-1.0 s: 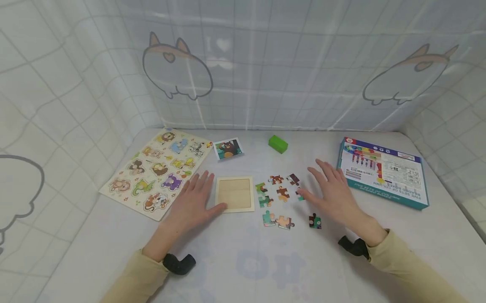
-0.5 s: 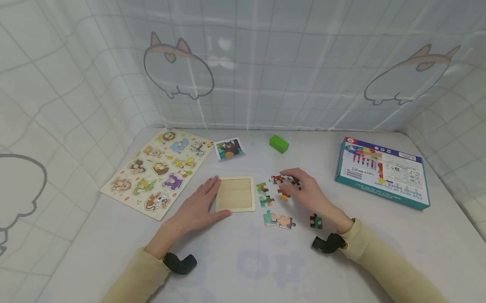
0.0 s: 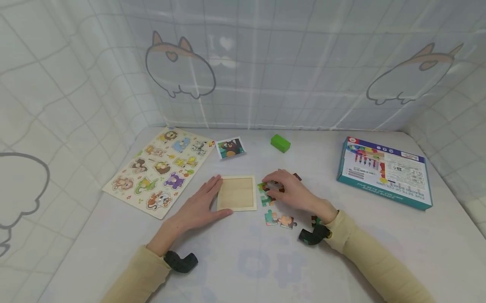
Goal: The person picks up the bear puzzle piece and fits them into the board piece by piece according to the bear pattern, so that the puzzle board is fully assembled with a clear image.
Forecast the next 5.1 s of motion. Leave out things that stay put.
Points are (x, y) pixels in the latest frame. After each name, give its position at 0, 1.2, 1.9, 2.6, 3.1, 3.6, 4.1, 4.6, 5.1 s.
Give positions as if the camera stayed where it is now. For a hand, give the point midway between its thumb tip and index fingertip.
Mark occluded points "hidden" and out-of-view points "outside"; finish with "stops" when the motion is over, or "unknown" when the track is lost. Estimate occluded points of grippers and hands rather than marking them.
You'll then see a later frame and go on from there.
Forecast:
light green corner puzzle piece: (263, 187) (263, 188) (263, 188) (253, 189) (238, 185) (227, 184) stops
right hand: (259, 188) (259, 189) (258, 189) (248, 189) (232, 186) (220, 184) stops

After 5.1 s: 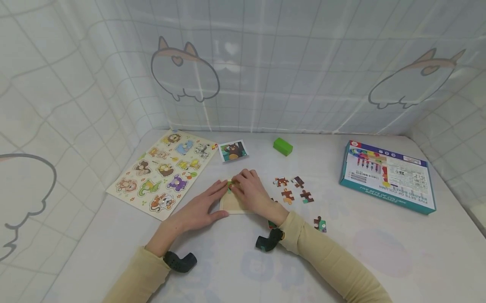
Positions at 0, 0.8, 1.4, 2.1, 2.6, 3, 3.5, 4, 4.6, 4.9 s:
right hand: (224, 186) (224, 186) (229, 190) (262, 190) (272, 184) (276, 182) stops

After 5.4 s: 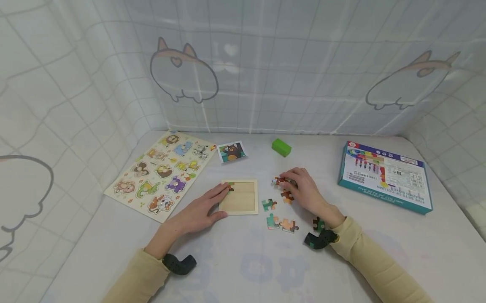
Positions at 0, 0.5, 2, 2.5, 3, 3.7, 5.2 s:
brown bear face puzzle piece: (278, 181) (270, 184) (237, 187) stops
right hand: (275, 182) (265, 186) (232, 189) (231, 188) (231, 188) (231, 188) (235, 185)

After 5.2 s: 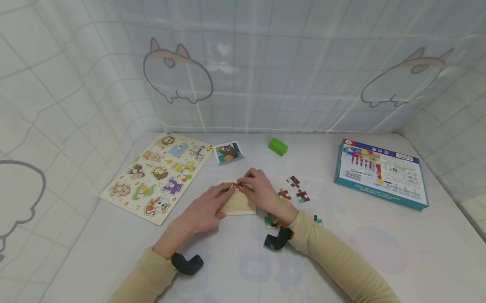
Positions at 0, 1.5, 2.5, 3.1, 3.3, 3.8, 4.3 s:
right hand: (232, 185) (250, 189) (289, 181) stops

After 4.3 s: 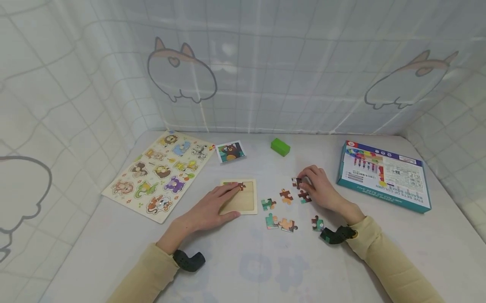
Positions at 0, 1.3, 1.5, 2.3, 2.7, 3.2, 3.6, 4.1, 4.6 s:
dark brown corner puzzle piece: (297, 182) (267, 187) (260, 188) (248, 186) stops
right hand: (294, 183) (264, 188) (257, 188) (244, 187) stops

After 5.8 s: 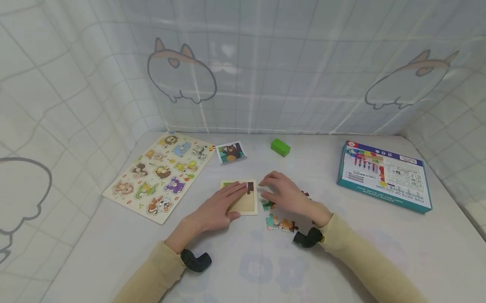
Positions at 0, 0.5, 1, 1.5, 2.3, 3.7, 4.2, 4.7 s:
green and teal edge puzzle piece: (268, 205) (268, 204) (268, 204) (267, 202) (268, 201) (246, 197) (232, 195) (231, 195)
left hand: (237, 202) (237, 202) (237, 201) (237, 201) (221, 202) stops
right hand: (254, 191) (264, 202) (264, 205) (263, 204) (265, 203) (242, 198) (228, 197) (226, 196)

